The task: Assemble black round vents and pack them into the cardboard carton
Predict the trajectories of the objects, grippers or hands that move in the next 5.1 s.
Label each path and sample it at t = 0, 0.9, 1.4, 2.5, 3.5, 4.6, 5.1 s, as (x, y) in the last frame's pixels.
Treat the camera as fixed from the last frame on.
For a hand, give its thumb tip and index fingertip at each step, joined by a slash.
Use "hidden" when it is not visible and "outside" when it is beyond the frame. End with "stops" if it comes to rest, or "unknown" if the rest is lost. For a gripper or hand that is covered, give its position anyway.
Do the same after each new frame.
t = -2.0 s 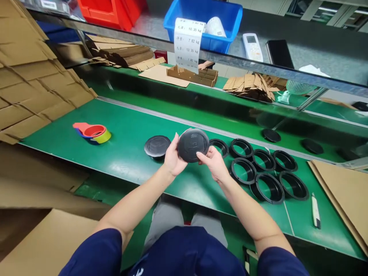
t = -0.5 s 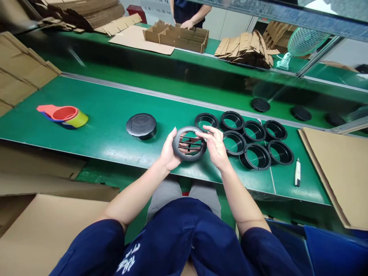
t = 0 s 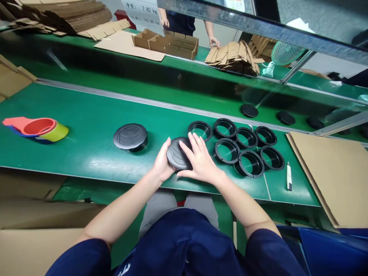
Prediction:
black round vent: (180, 153) (181, 132) (164, 121) stops
black round vent: (249, 110) (249, 110) (244, 107) (202, 162) (236, 148) (186, 152) hidden
black round vent: hidden hidden hidden (280, 115) (280, 115) (280, 115) (272, 111)
left hand: (172, 138)/(184, 141) (169, 138)/(169, 137) (178, 133)/(179, 124) (186, 142)/(205, 142) unknown
right hand: (175, 176)/(177, 145) (173, 128)/(176, 114) (250, 100)/(251, 103) (219, 161)/(203, 156) (221, 160)/(237, 137) (178, 152)/(181, 134) (273, 103)/(274, 105)

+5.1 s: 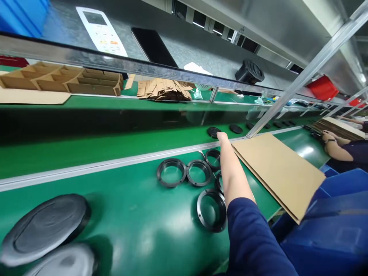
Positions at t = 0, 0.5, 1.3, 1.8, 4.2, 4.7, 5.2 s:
black round vent: (214, 133) (191, 126) outside (142, 275) hidden hidden hidden
right hand: (211, 128)/(212, 129) (194, 125)/(196, 128) outside/(133, 275) outside/(143, 256) unknown

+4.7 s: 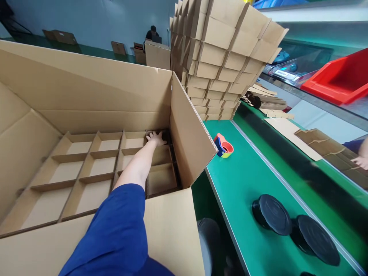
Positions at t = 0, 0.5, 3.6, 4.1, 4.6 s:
black round vent: (273, 215) (273, 215) (107, 143) (101, 145) (50, 163)
left hand: (169, 140)/(162, 132) (171, 150)/(176, 135) (122, 147)/(119, 142) (121, 156)/(115, 147) (135, 227)/(153, 178)

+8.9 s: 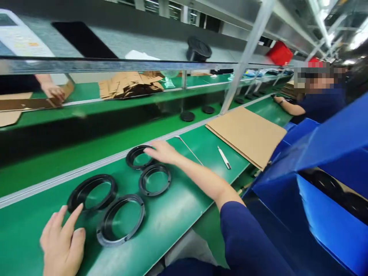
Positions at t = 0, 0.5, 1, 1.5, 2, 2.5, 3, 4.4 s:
black round vent: (187, 117) (183, 116) (126, 161) outside outside (107, 266) (148, 185) hidden
black plastic ring: (92, 194) (96, 194) (100, 194) stops
right hand: (143, 151)/(146, 149) (185, 114)/(185, 116) (148, 163)/(155, 161) (136, 227)/(126, 220) (153, 210)/(139, 213) outside/(122, 225) (150, 198)/(149, 169) unknown

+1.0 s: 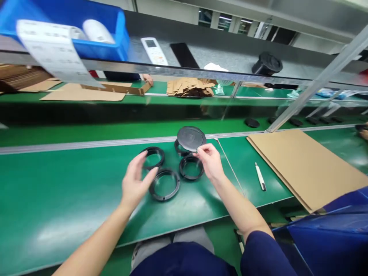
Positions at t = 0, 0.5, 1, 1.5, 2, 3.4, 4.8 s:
black round vent: (191, 140) (159, 205) (173, 209) (169, 198) (190, 165) outside hidden
left hand: (158, 169)/(146, 153) (150, 178)/(170, 168) (158, 181)/(179, 175) (160, 174)/(180, 172) (135, 162)/(136, 156) outside/(114, 254) unknown
right hand: (197, 148)/(200, 149) (184, 187)/(177, 180) (196, 182)/(182, 181) (167, 224)/(169, 183) (184, 178)/(189, 155) unknown

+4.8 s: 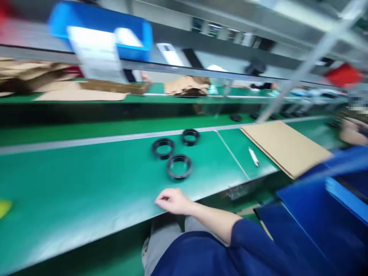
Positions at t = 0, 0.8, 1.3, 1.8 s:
blue corrugated plastic box: (322, 222) (322, 222) outside outside
right hand: (156, 203)/(155, 205) (214, 188)/(210, 182) outside outside

